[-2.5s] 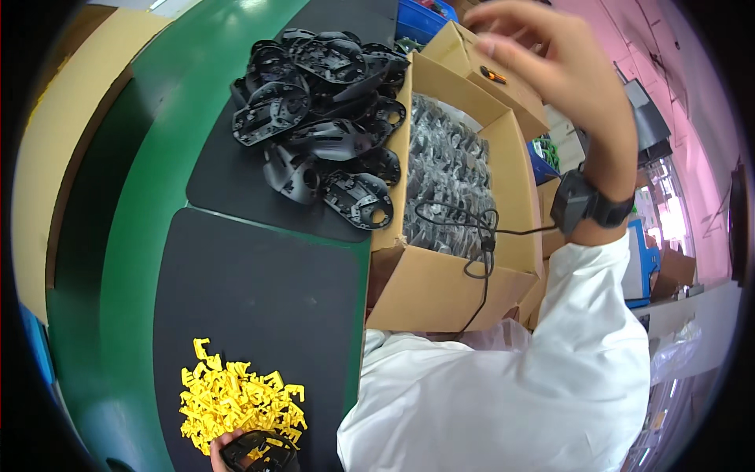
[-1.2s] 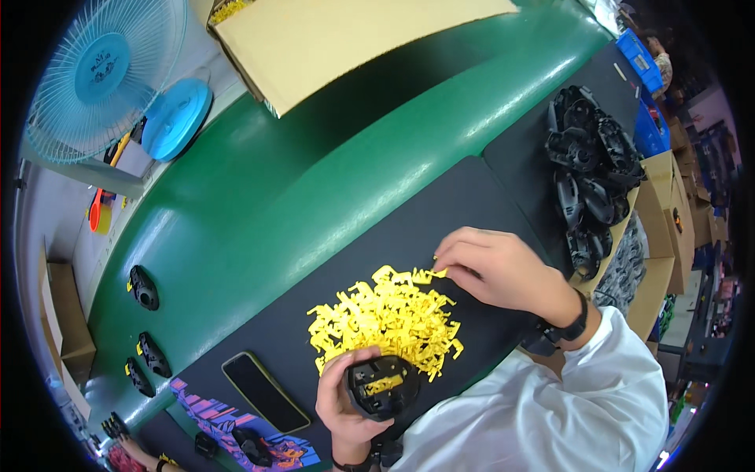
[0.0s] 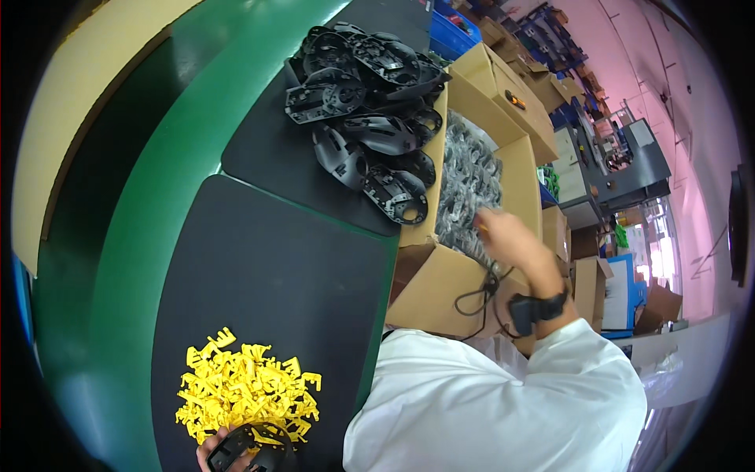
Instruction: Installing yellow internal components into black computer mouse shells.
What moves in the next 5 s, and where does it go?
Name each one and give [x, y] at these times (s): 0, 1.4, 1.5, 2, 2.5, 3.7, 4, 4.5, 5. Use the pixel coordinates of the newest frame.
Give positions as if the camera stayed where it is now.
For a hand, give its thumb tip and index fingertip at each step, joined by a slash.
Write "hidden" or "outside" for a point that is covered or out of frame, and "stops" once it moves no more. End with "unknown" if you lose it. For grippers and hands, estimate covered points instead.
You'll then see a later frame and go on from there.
black mouse shell: [254, 451] [266, 429] [267, 429] [270, 431] [269, 439] [230, 432] [129, 230] [134, 260] [134, 260]
yellow plastic clip: [483, 228] [276, 452] [276, 450] [277, 454] [285, 457] [224, 443] [114, 236] [108, 262] [108, 262]
left hand: outside/[198, 443] [290, 454]/[204, 441] [292, 453]/[206, 441] [294, 452]/[209, 444] [306, 460]/[210, 457] outside/[186, 458] outside/[215, 466] outside outside
right hand: [486, 229]/[482, 221] [282, 457]/[253, 471] [282, 453]/[256, 469] [288, 450]/[266, 466] [288, 456]/outside [243, 457]/outside [118, 266]/[102, 236] [403, 263]/[405, 254] [467, 338]/[462, 333]

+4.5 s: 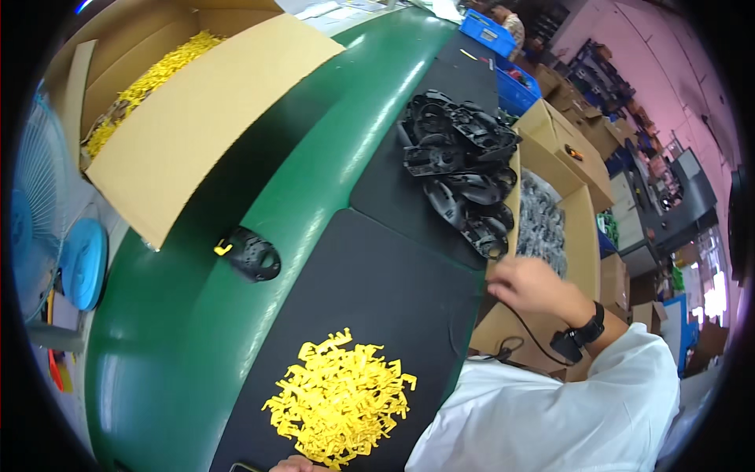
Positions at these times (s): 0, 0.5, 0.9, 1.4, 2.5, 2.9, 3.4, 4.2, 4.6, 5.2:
black mouse shell: hidden hidden hidden hidden [380, 431] [380, 471] outside [349, 430] [352, 430] [333, 444]
yellow plastic clip: hidden hidden hidden hidden hidden [351, 323] [341, 324] [378, 441] [378, 444] [366, 451]
left hand: outside outside outside outside [401, 445]/[314, 410] outside/[321, 456] outside [398, 418]/[303, 412] [403, 422]/[302, 416] [350, 439]/[289, 435]
right hand: [495, 290]/[496, 283] [534, 369]/[530, 366] [488, 263]/[475, 259] [447, 200]/[431, 174] [398, 402]/[396, 415] [359, 340]/[337, 331] [351, 318]/[325, 310] [398, 418]/[379, 425] [398, 419]/[381, 428] [395, 431]/[373, 448]

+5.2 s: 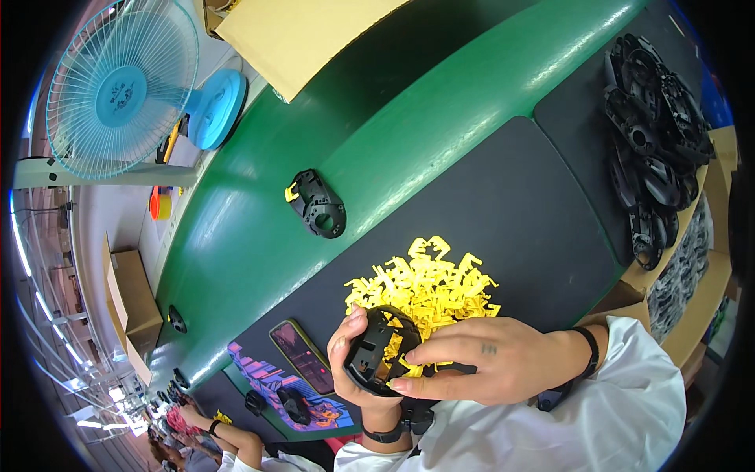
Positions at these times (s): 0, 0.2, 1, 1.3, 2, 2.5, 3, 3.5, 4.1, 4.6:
black mouse shell: [382, 350] [384, 360] [493, 201] [510, 213] [336, 95] stops
black mouse shell: hidden hidden hidden hidden hidden [297, 375] [274, 396] [342, 375] [378, 360] [365, 360]
yellow plastic clip: [403, 375] [415, 379] [475, 205] [482, 204] [312, 103] stops
yellow plastic clip: hidden hidden hidden hidden hidden hidden [431, 243] [424, 306] [386, 379] [376, 382]
left hand: [393, 364]/[340, 334] [397, 374]/[338, 349] [425, 365]/[397, 317] [406, 376]/[380, 343] [411, 371]/[409, 354] [473, 377]/[345, 328] [381, 419]/[361, 323] [391, 419]/[356, 326] [438, 403]/[357, 324] [436, 404]/[354, 331]
right hand: [436, 382]/[403, 390] [444, 383]/[409, 389] [485, 238]/[468, 198] [529, 272]/[546, 265] [616, 181]/[622, 146] [458, 354]/[466, 260] [455, 249]/[445, 228] [439, 320]/[434, 289] [436, 380]/[408, 383] [428, 385]/[404, 385]

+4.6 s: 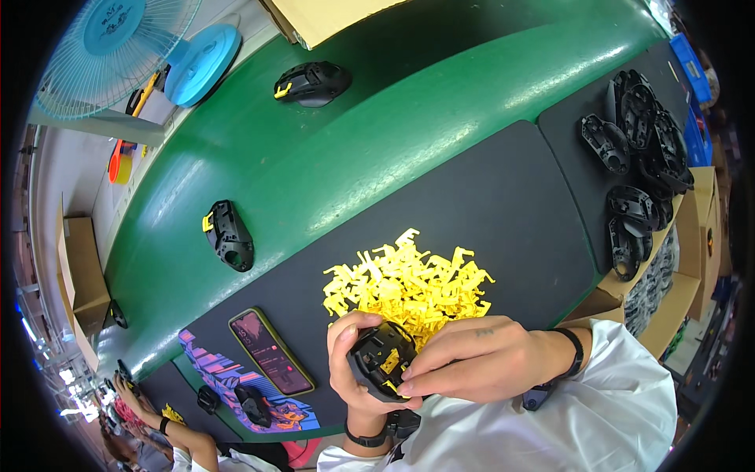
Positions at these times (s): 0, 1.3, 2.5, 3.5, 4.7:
black mouse shell: [383, 361] [482, 267] [411, 99] stops
black mouse shell: [604, 144] [604, 144] [573, 160] [388, 362] [400, 343]
yellow plastic clip: [395, 387] [446, 315] [316, 124] stops
yellow plastic clip: hidden hidden hidden [477, 265] [432, 367]
left hand: [435, 406]/[343, 325] [425, 380]/[362, 292] [400, 365]/[398, 344] [310, 373]/[364, 306] [441, 384]/[372, 306]
right hand: [428, 386]/[408, 387] [483, 312]/[460, 296] [574, 184]/[574, 153] [484, 269]/[466, 250] [443, 376]/[419, 362]

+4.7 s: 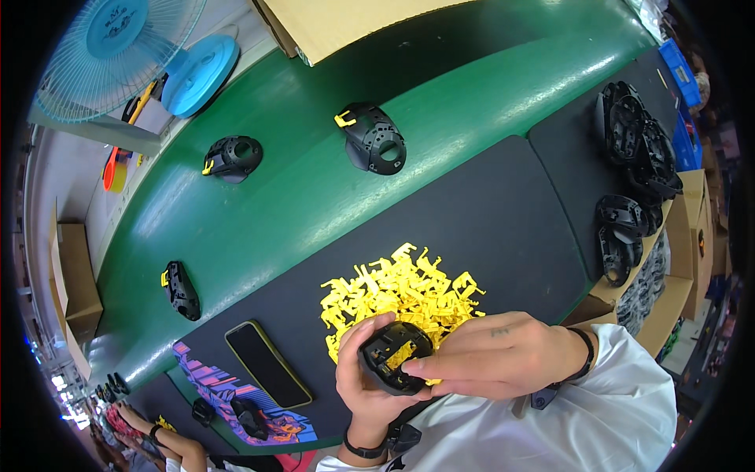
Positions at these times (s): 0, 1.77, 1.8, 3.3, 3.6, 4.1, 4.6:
black mouse shell: [396, 358] [393, 368] [399, 358] [393, 120] stops
black mouse shell: hidden hidden hidden [633, 132] [383, 351] [363, 370] [386, 360]
yellow plastic clip: [429, 380] [389, 401] [391, 387] [421, 113] stops
left hand: [438, 397]/[366, 322] [401, 391]/[362, 302] [415, 397]/[382, 292] [382, 419]/[356, 350] [322, 395]/[362, 304] [302, 396]/[344, 314] [358, 397]/[367, 312]
right hand: [440, 389]/[416, 376] [428, 375]/[393, 366] [425, 375]/[388, 357] [649, 136]/[647, 104] [434, 408]/[408, 410] [475, 285]/[459, 265] [465, 281]/[456, 261]

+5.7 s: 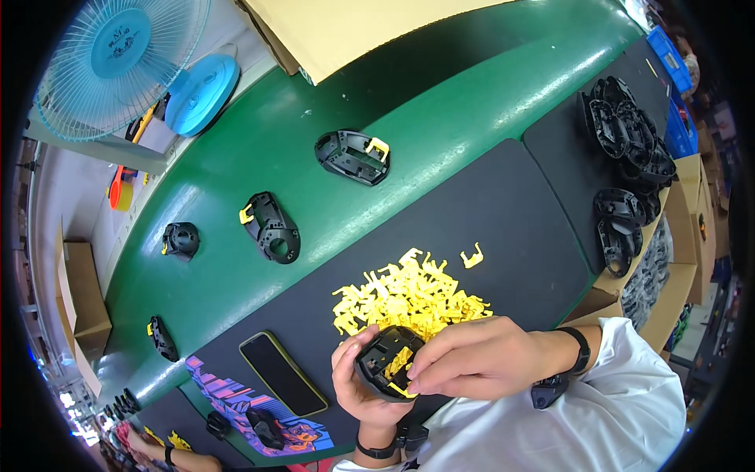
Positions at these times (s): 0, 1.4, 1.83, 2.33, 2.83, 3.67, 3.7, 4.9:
black mouse shell: [392, 362] [422, 350] [424, 357] [466, 264] [527, 200] [404, 70] stops
black mouse shell: hidden hidden hidden [638, 168] [638, 168] [601, 172] [591, 193] [509, 261]
yellow plastic clip: [402, 391] [436, 369] [458, 375] [459, 280] [507, 193] [391, 81] stops
yellow plastic clip: [473, 258] [473, 258] [473, 258] [473, 258] [473, 258] [473, 258] [473, 258] [476, 328]
left hand: [425, 395]/[349, 341] [487, 349]/[409, 307] [471, 354]/[426, 321] [511, 315]/[477, 274] [476, 330]/[431, 285] [535, 326]/[481, 262] [542, 323]/[487, 254] [522, 314]/[468, 241]
right hand: [432, 396]/[418, 390] [498, 345]/[470, 349] [519, 339]/[503, 351] [539, 267]/[529, 242] [571, 224]/[568, 218] [591, 229]/[585, 169] [575, 260]/[565, 188] [540, 286]/[540, 276]

